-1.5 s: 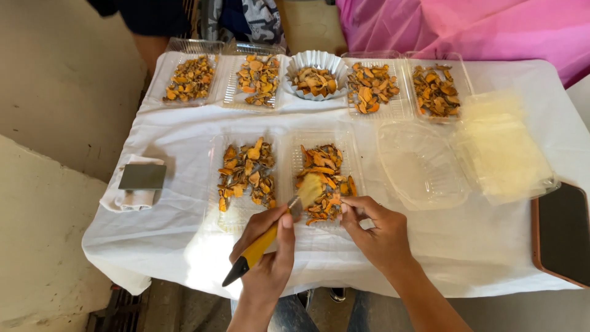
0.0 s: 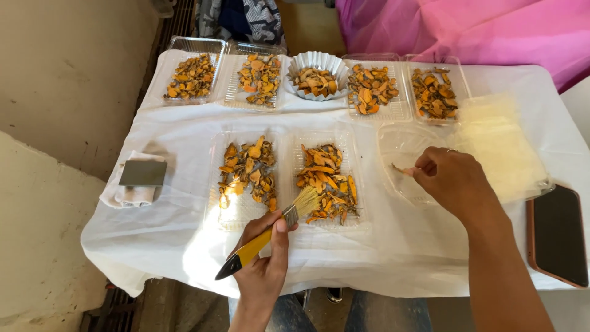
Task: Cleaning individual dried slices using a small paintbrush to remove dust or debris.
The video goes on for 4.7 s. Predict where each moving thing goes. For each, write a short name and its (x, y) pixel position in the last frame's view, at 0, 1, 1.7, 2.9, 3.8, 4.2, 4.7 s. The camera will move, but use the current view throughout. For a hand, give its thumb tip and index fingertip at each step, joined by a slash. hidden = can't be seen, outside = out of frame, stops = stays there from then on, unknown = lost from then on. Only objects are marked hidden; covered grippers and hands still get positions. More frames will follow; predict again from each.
yellow-handled paintbrush: (267, 235) (252, 245) (306, 243) (311, 252) (271, 214) (258, 235) (249, 251)
small orange dried slice: hidden hidden (343, 191) (346, 192) (349, 207) (414, 171) (414, 171)
left hand: (283, 228)/(279, 213) (266, 235)/(261, 223) (318, 237)/(317, 226) (324, 245)/(322, 233) (288, 210)/(288, 198) (274, 227)/(270, 212) (265, 242)/(261, 225)
right hand: (411, 172)/(420, 179) (333, 181)/(332, 178) (347, 196)/(346, 185) (349, 195)/(350, 187) (357, 221)/(359, 218) (425, 173)/(421, 164) (320, 196)/(328, 184)

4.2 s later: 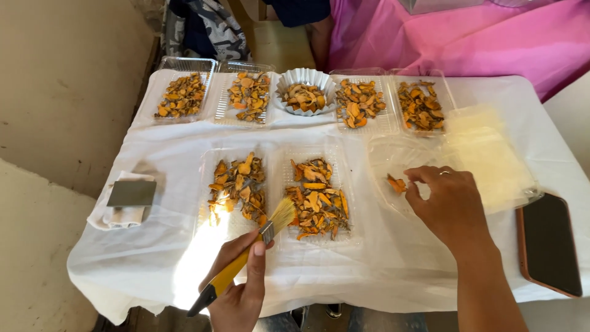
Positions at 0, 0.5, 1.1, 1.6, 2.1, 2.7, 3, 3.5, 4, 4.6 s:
yellow-handled paintbrush: (245, 256) (236, 273) (291, 253) (296, 262) (292, 249) (304, 259) (284, 259) (279, 260) (272, 233) (279, 245)
broad yellow-orange dried slice: hidden hidden (330, 202) (329, 203) (330, 199) (328, 196) (325, 196) (349, 195) (335, 213) (335, 218)
left hand: (261, 248)/(257, 232) (252, 263)/(248, 246) (306, 249)/(302, 235) (310, 243)/(307, 254) (306, 247)/(301, 232) (318, 248)/(311, 234) (299, 251)/(294, 240) (294, 254)/(288, 239) (282, 228)/(285, 219) (293, 239)/(288, 226)
right hand: (413, 187)/(409, 177) (311, 211)/(318, 200) (335, 214)/(330, 209) (332, 214)/(329, 210) (337, 212)/(334, 205) (333, 214)/(328, 205) (334, 212)/(331, 202) (362, 208)/(361, 198) (345, 224)/(343, 218) (341, 227)/(349, 226)

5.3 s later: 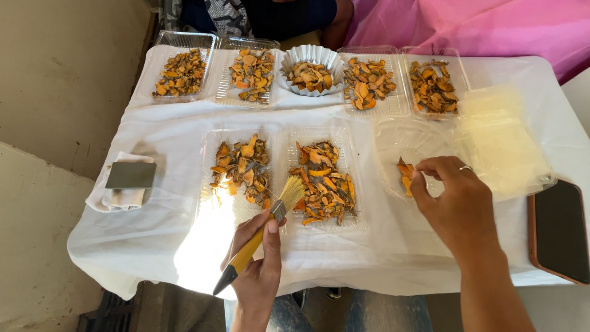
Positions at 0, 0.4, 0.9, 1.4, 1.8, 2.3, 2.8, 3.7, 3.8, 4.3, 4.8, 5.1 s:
yellow-handled paintbrush: (260, 236) (254, 241) (269, 249) (298, 253) (302, 249) (304, 256) (310, 246) (281, 229) (277, 224) (283, 242) (280, 229) (275, 229)
reddish-orange dried slice: hidden hidden (321, 195) (324, 192) (326, 188) (329, 187) (335, 188) (337, 200) stops
left hand: (274, 228)/(268, 213) (267, 232)/(262, 219) (284, 239)/(277, 223) (310, 242)/(306, 230) (316, 239)/(313, 228) (318, 241)/(314, 230) (323, 235)/(319, 224) (301, 220)/(295, 206) (293, 213)/(285, 203) (309, 231)/(289, 217) (300, 221)/(293, 214) (297, 223)/(293, 214)
right hand: (419, 177)/(420, 172) (298, 215)/(298, 204) (326, 210)/(323, 199) (330, 204)/(332, 192) (333, 201)/(333, 190) (338, 198)/(339, 191) (339, 203)/(342, 196) (337, 211)/(346, 202) (337, 211)/(347, 202) (342, 206)/(348, 192) (340, 209)/(343, 190) (337, 208)/(340, 186)

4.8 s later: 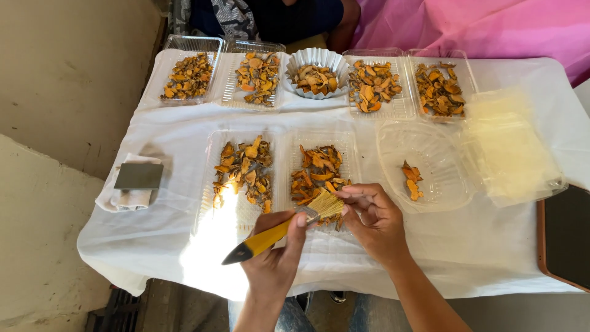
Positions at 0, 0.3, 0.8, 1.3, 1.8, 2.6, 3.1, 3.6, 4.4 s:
yellow-handled paintbrush: (282, 230) (277, 230) (271, 214) (257, 221) (245, 231) (232, 244) (182, 272) outside (231, 226)
reddish-orange dried slice: (337, 200) (336, 202) (334, 201) (409, 169) (410, 172) (421, 166) stops
left hand: (302, 222)/(294, 215) (299, 224)/(294, 215) (291, 208)/(284, 200) (273, 215)/(266, 204) (256, 223)/(251, 212) (242, 235)/(238, 223) (189, 262)/(184, 249) outside/(77, 322) (227, 228)/(229, 209)
right hand: (342, 211)/(345, 192) (339, 210)/(342, 188) (344, 208)/(346, 190) (419, 175)/(425, 163) (402, 171)/(406, 156) (327, 200)/(333, 201) (321, 191)/(324, 199) (197, 214)/(184, 210) (337, 191)/(331, 183)

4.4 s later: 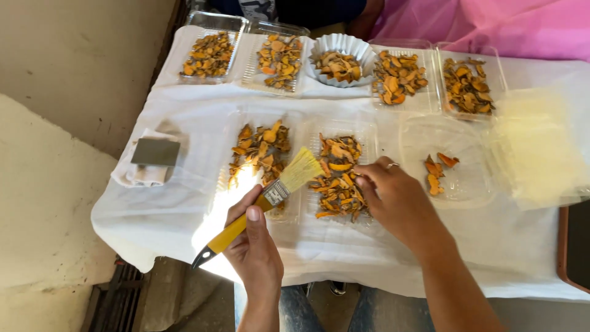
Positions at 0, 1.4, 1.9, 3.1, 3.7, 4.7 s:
yellow-handled paintbrush: (256, 208) (300, 212) (308, 221) (303, 239) (319, 232) (321, 237)
narrow yellow-orange dried slice: (340, 167) (348, 189) (351, 183) (360, 176) (362, 178) (366, 180)
left hand: (253, 210)/(254, 191) (324, 200)/(312, 192) (327, 208)/(315, 195) (328, 226)/(322, 212) (338, 224)/(337, 207) (343, 226)/(342, 215)
right hand: (362, 180)/(354, 172) (354, 205)/(350, 192) (356, 200)/(353, 188) (357, 182)/(354, 182) (368, 177)/(362, 182) (367, 188)/(355, 178)

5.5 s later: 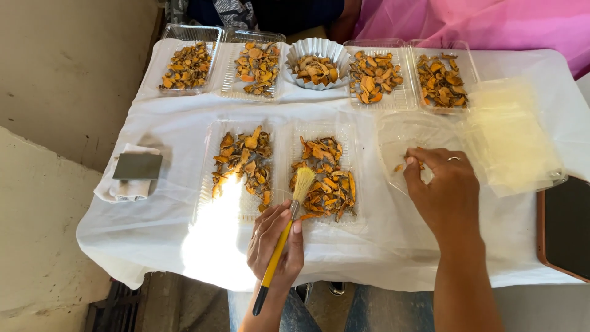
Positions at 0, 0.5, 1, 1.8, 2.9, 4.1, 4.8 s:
yellow-handled paintbrush: (282, 240) (267, 235) (278, 238) (298, 230) (276, 213) (292, 220) (258, 242)
thin orange dried slice: hidden hidden hidden (313, 163) (318, 162) (329, 171) (341, 183)
left hand: (298, 226)/(290, 215) (283, 220)/(275, 208) (292, 232)/(282, 215) (316, 213)/(310, 204) (302, 201)/(300, 193) (316, 207)/(311, 200) (284, 221)/(278, 207)
right hand: (414, 163)/(408, 153) (336, 227)/(340, 223) (323, 190)/(321, 183) (326, 183)/(318, 166) (330, 190)/(325, 168) (340, 194)/(334, 178) (344, 202)/(341, 190)

